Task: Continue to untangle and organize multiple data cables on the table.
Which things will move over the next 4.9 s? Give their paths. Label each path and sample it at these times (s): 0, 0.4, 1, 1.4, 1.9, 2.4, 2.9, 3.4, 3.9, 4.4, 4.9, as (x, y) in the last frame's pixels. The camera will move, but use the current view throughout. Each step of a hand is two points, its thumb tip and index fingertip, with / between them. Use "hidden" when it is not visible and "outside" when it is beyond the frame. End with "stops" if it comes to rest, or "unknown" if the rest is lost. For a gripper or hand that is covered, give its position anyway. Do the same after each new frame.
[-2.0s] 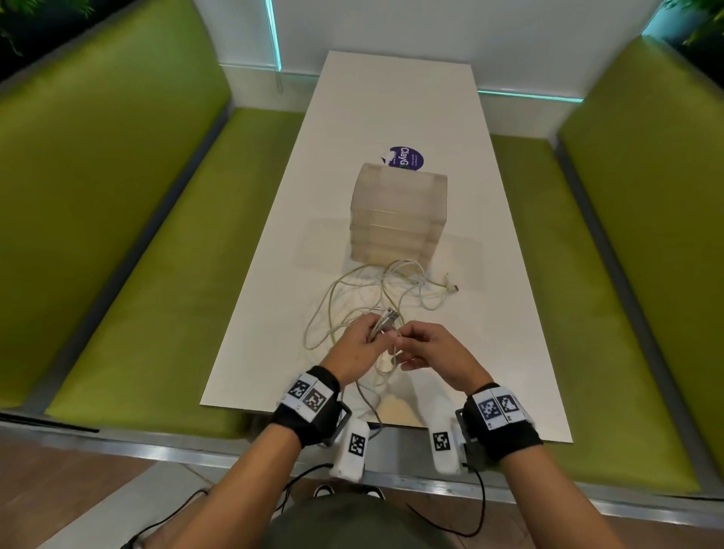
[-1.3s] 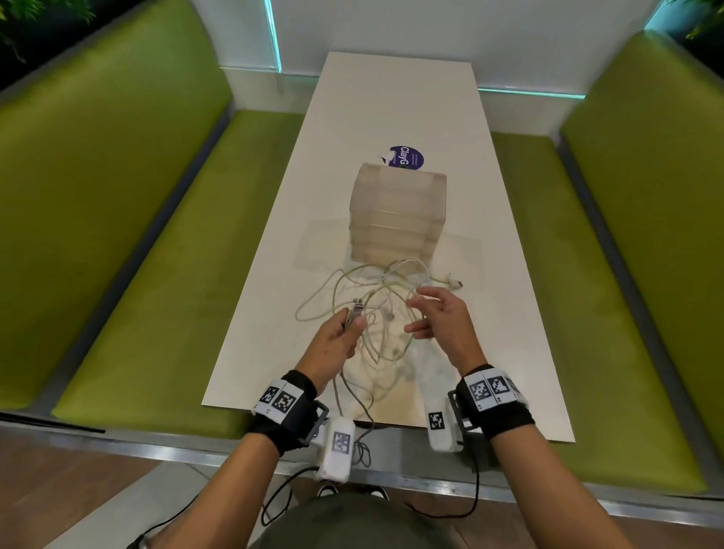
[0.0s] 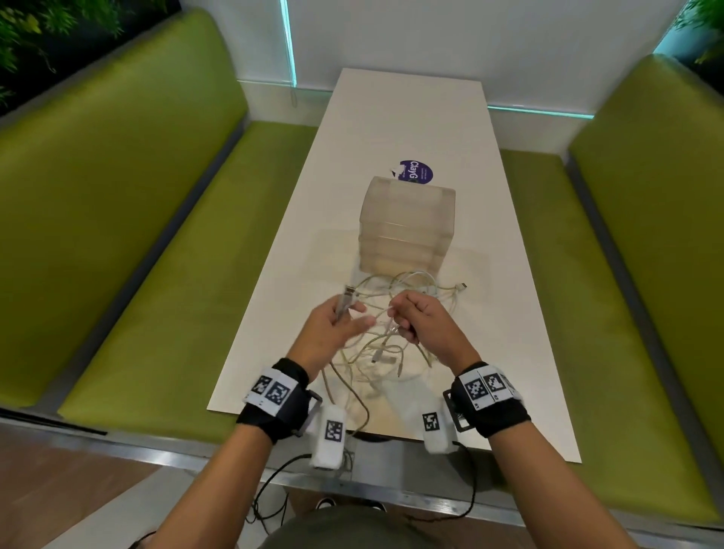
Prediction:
bunch of grey and white data cables: (337, 323) (335, 317) (341, 313) (343, 317) (301, 317) (328, 314) (346, 307) (308, 298) (304, 294) (340, 300) (264, 287)
yellowish data cable: (387, 334) (383, 340) (385, 352) (384, 352) (372, 321) (378, 348) (382, 359) (362, 343) (368, 336) (371, 368) (372, 357)
left hand: (371, 317)/(361, 314) (353, 294)/(343, 308) (374, 302)/(357, 307) (364, 307)/(348, 326) (317, 289)/(307, 308) (345, 291)/(350, 307) (366, 295)/(366, 305) (322, 275)/(328, 281) (318, 280)/(322, 288) (357, 292)/(353, 306) (275, 263)/(274, 277)
right hand: (394, 297)/(389, 315) (377, 322)/(378, 327) (386, 312)/(367, 318) (382, 322)/(377, 317) (417, 290)/(410, 285) (368, 320)/(368, 298) (366, 313)/(365, 319) (360, 310)/(372, 265) (390, 303)/(387, 308) (371, 302)/(369, 290) (411, 299)/(412, 301)

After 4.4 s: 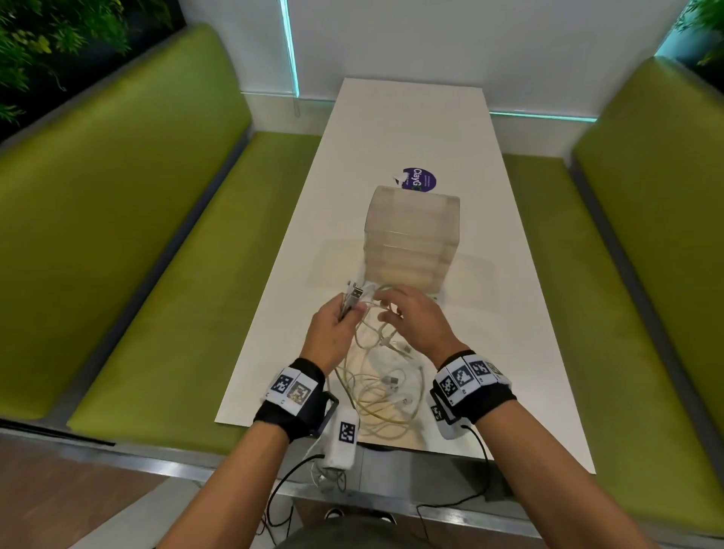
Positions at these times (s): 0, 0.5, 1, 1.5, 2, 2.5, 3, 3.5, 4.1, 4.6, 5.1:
bunch of grey and white data cables: (346, 311) (270, 300) (296, 315) (304, 332) (324, 360) (333, 364) (323, 360) (318, 358) (314, 357) stops
yellowish data cable: (379, 379) (379, 367) (402, 352) stops
left hand: (363, 303)/(359, 317) (281, 276)/(280, 289) (307, 296)/(305, 310) (316, 319)/(312, 334) (337, 360)/(326, 372) (350, 357)/(348, 361) (337, 333)/(347, 340) (331, 331)/(333, 345) (326, 329)/(327, 340) stops
right hand: (378, 312)/(375, 299) (418, 307)/(418, 309) (372, 402)/(368, 365) (379, 358)/(385, 342) (363, 375)/(362, 308) (368, 372)/(371, 373) (387, 456)/(348, 420) (369, 412)/(375, 386) (337, 419)/(334, 415) (393, 424)/(386, 416) (397, 412)/(391, 411)

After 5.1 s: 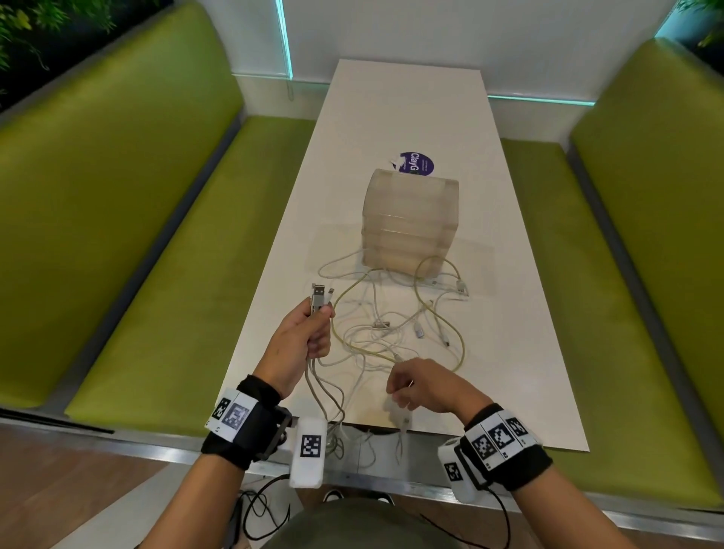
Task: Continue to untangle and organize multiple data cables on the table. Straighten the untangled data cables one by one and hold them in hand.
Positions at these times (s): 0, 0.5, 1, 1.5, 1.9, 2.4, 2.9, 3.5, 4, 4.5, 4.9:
bunch of grey and white data cables: (315, 337) (318, 338) (319, 336) (346, 325) (347, 329) (319, 323) (308, 320) (303, 317) (334, 321) (341, 325) (308, 315)
left hand: (324, 309)/(327, 319) (331, 310)/(333, 322) (329, 309)/(333, 319) (356, 297)/(370, 298) (352, 300)/(368, 297) (317, 286)/(334, 297) (303, 279)/(319, 290) (296, 271)/(311, 285) (364, 311)/(359, 309) (368, 313)/(362, 326) (328, 290)/(304, 310)
right hand: (397, 394)/(391, 393) (385, 367)/(370, 367) (402, 336)/(398, 335) (364, 320)/(359, 315) (359, 307)/(370, 305) (341, 372)/(331, 344) (345, 345)/(336, 336) (363, 332)/(369, 332) (365, 296)/(371, 314) (365, 321)/(371, 332) (403, 322)/(406, 326)

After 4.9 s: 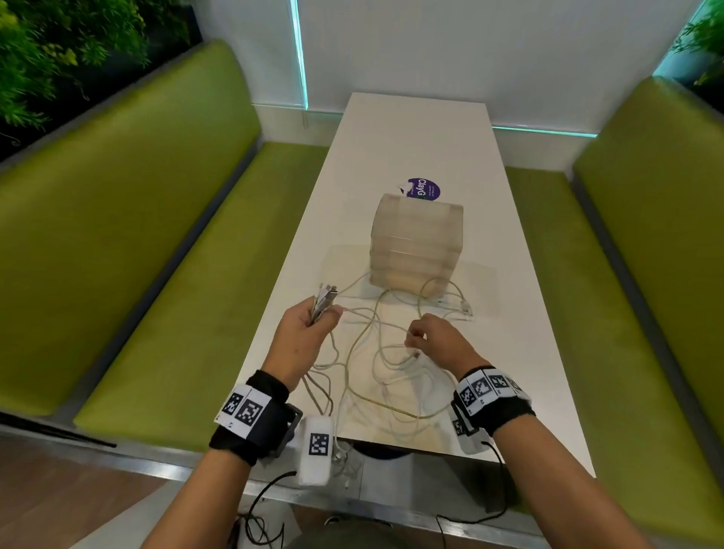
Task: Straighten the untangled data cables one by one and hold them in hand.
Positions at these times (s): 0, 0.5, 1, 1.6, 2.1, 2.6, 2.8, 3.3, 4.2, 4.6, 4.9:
bunch of grey and white data cables: (317, 328) (348, 359) (339, 348) (319, 341) (317, 343) (320, 345) (327, 346) (331, 351) (349, 354) (298, 334) (251, 337)
thin white data cable: hidden hidden hidden (402, 366) (402, 366) (402, 366) (406, 372) (407, 365) (366, 364) (346, 355) (341, 338)
left hand: (336, 306)/(314, 324) (376, 355)/(365, 370) (359, 334)/(368, 355) (336, 306)/(341, 329) (336, 314)/(339, 324) (339, 314)/(342, 326) (340, 320)/(348, 329) (344, 327)/(353, 340) (354, 322)/(370, 317) (285, 290)/(298, 290) (227, 285)/(238, 285)
right hand: (407, 340)/(411, 344) (384, 354)/(373, 339) (388, 350)/(389, 353) (381, 458)/(340, 458) (409, 400)/(400, 407) (406, 428)/(396, 416) (415, 420)/(403, 406) (428, 383)/(410, 379) (360, 353)/(367, 346) (365, 384)/(367, 394) (412, 350)/(413, 360)

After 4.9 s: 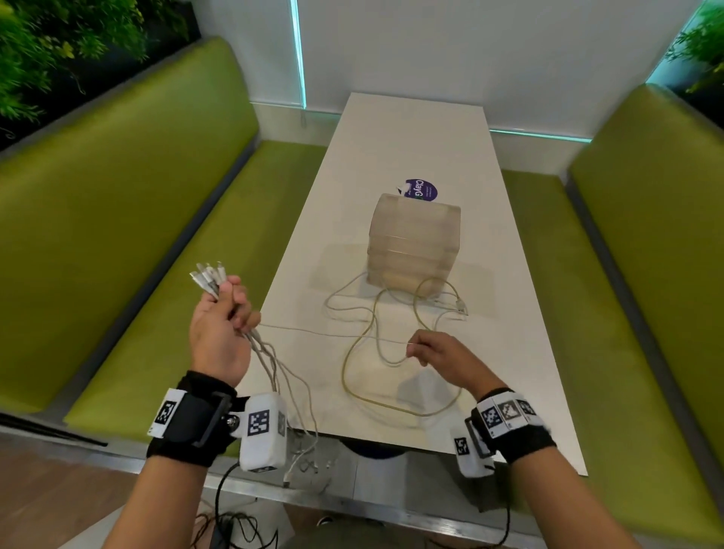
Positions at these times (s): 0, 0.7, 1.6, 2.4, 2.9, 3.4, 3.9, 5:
bunch of grey and white data cables: (249, 334) (284, 335) (306, 345) (318, 336) (370, 329) (345, 329) (292, 316) (301, 316)
white data cable: (382, 345) (382, 345) (382, 345) (425, 316) (391, 338) (388, 346) (381, 308) (371, 291)
thin white data cable: (339, 335) (339, 355) hidden hidden hidden hidden hidden hidden
left hand: (225, 281)/(237, 282) (270, 283)/(280, 285) (298, 297)/(311, 299) (316, 291)/(329, 298) (373, 288)/(388, 278) (338, 284)/(355, 286) (266, 263)/(282, 264) (299, 266)/(289, 277)
right hand: (408, 348)/(410, 359) (386, 402)/(379, 405) (465, 343)/(454, 339) (502, 268)/(510, 257) (376, 294)/(382, 279) (368, 333)/(359, 319) (417, 309)/(416, 317) (427, 307)/(426, 314)

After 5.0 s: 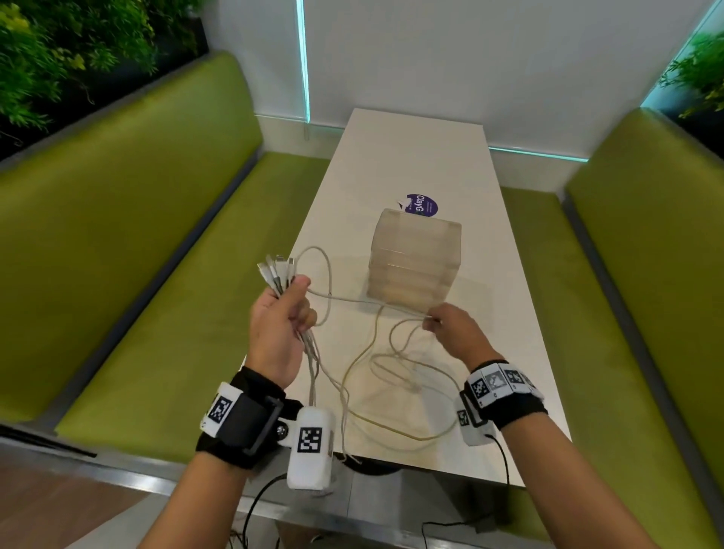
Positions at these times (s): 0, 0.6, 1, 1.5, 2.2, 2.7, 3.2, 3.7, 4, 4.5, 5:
bunch of grey and white data cables: (303, 331) (266, 321) (318, 320) (363, 334) (315, 360) (313, 362) (311, 361) (314, 362) (319, 364) (316, 362) (324, 360)
white data cable: (373, 306) (351, 291) (395, 334) (385, 357) (362, 395) (366, 394) hidden hidden hidden hidden hidden
left hand: (303, 280)/(293, 292) (253, 268)/(244, 285) (334, 288)/(330, 305) (390, 317)/(390, 325) (330, 302)/(336, 322) (328, 303)/(334, 323) (321, 301)/(329, 320) (323, 300)/(330, 321) (331, 306)/(333, 323) (323, 310)/(330, 322) (329, 314)/(338, 324)
right hand: (428, 323)/(427, 329) (459, 308)/(458, 311) (432, 300)/(422, 301) (390, 314)/(385, 305) (376, 425)/(372, 431) (379, 416)/(378, 420) (392, 489)/(375, 487) (429, 416)/(428, 418) (439, 345)/(441, 349) (418, 376)/(422, 383) (410, 324)/(413, 334)

